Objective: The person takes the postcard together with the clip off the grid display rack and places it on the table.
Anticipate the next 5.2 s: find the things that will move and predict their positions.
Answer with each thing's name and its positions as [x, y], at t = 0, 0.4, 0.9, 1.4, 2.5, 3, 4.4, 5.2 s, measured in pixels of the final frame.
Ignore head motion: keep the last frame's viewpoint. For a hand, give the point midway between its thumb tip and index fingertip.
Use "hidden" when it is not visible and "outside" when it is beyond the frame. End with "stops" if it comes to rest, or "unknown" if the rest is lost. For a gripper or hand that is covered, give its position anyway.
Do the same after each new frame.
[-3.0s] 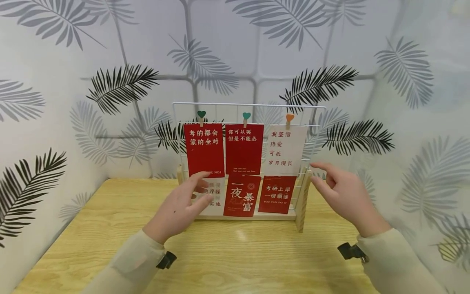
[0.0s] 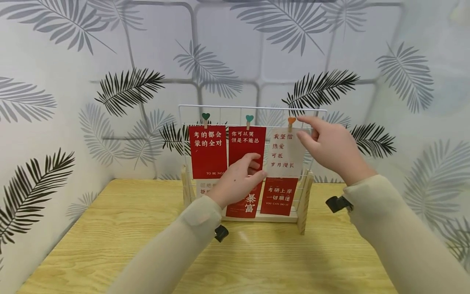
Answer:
orange heart clip: [291, 123] [291, 123] [291, 123] [291, 122] [290, 121] [291, 122] [298, 122] [304, 130]
left hand: [263, 163] [268, 161] [270, 160] [272, 162] [274, 156] [273, 155] [271, 156] [268, 162]
right hand: [292, 127] [290, 124] [289, 121] [286, 122] [286, 121] [286, 121] [294, 122] [300, 131]

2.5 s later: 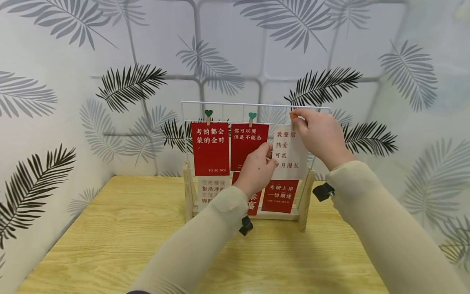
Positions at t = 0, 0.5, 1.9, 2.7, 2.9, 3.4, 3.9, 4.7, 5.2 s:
white postcard with four lines of red writing: [289, 152] [289, 152] [289, 154] [285, 159] [285, 162] [282, 165] [281, 171] [280, 188] [280, 199]
orange heart clip: [293, 119] [294, 120] [300, 120] [307, 128] [310, 132] [317, 144] [316, 159] [322, 175] [321, 187]
left hand: [276, 154] [275, 153] [273, 154] [270, 159] [269, 161] [268, 165] [267, 172] [265, 188] [266, 198]
right hand: [289, 119] [289, 119] [297, 120] [303, 129] [306, 132] [312, 143] [311, 154] [316, 169] [316, 181]

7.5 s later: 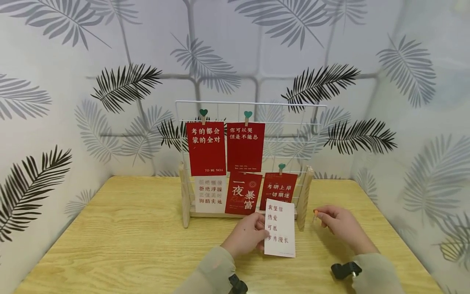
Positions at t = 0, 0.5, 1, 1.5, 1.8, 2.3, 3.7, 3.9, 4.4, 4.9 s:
white postcard with four lines of red writing: [280, 228] [282, 235] [284, 242] [284, 244] [283, 246] [283, 250] stops
orange heart clip: [315, 216] [314, 224] [313, 228] [313, 228] [313, 229] [314, 230] stops
left hand: [268, 222] [270, 227] [270, 236] [269, 237] [268, 236] [268, 238] [269, 235] [269, 233] [268, 223] [267, 219]
right hand: [310, 206] [309, 214] [306, 218] [308, 219] [308, 219] [309, 220] [309, 215] [308, 212] [306, 208] [302, 204]

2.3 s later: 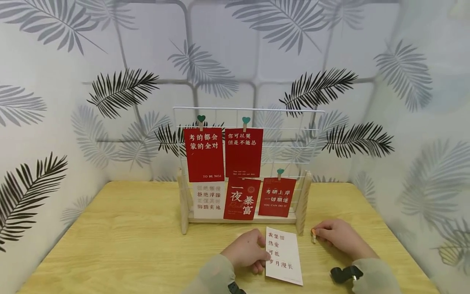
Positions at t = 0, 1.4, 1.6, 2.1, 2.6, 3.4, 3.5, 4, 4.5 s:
left hand: [267, 243] [268, 240] [268, 238] [267, 228] [266, 224] [261, 216] [261, 216] [261, 215] [256, 206]
right hand: [308, 224] [308, 219] [307, 216] [305, 212] [301, 208] [296, 206] [296, 206] [288, 205] [279, 197]

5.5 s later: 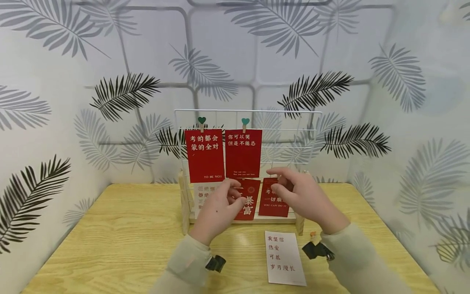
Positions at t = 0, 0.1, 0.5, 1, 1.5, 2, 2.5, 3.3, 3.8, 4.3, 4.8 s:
left hand: [244, 188] [244, 187] [241, 184] [235, 178] [233, 173] [232, 168] [231, 163] [228, 159] [228, 158] [230, 159] [232, 160]
right hand: [267, 177] [268, 175] [266, 169] [261, 160] [258, 148] [252, 140] [249, 134] [248, 125] [244, 125] stops

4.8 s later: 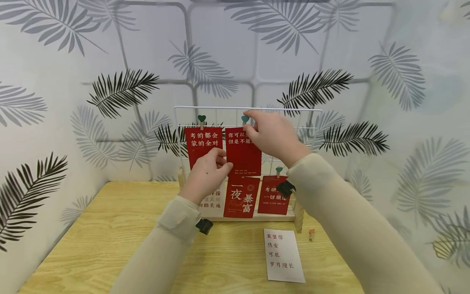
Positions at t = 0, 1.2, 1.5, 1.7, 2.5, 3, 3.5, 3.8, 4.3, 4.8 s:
teal heart clip: [245, 122] [245, 122] [245, 122] [244, 122] [245, 125] [245, 126] [245, 126] [246, 123] [249, 122] [256, 124]
right hand: [244, 122] [245, 121] [245, 121] [245, 121] [245, 124] [246, 126] [246, 127] [248, 123] [250, 122] [257, 125]

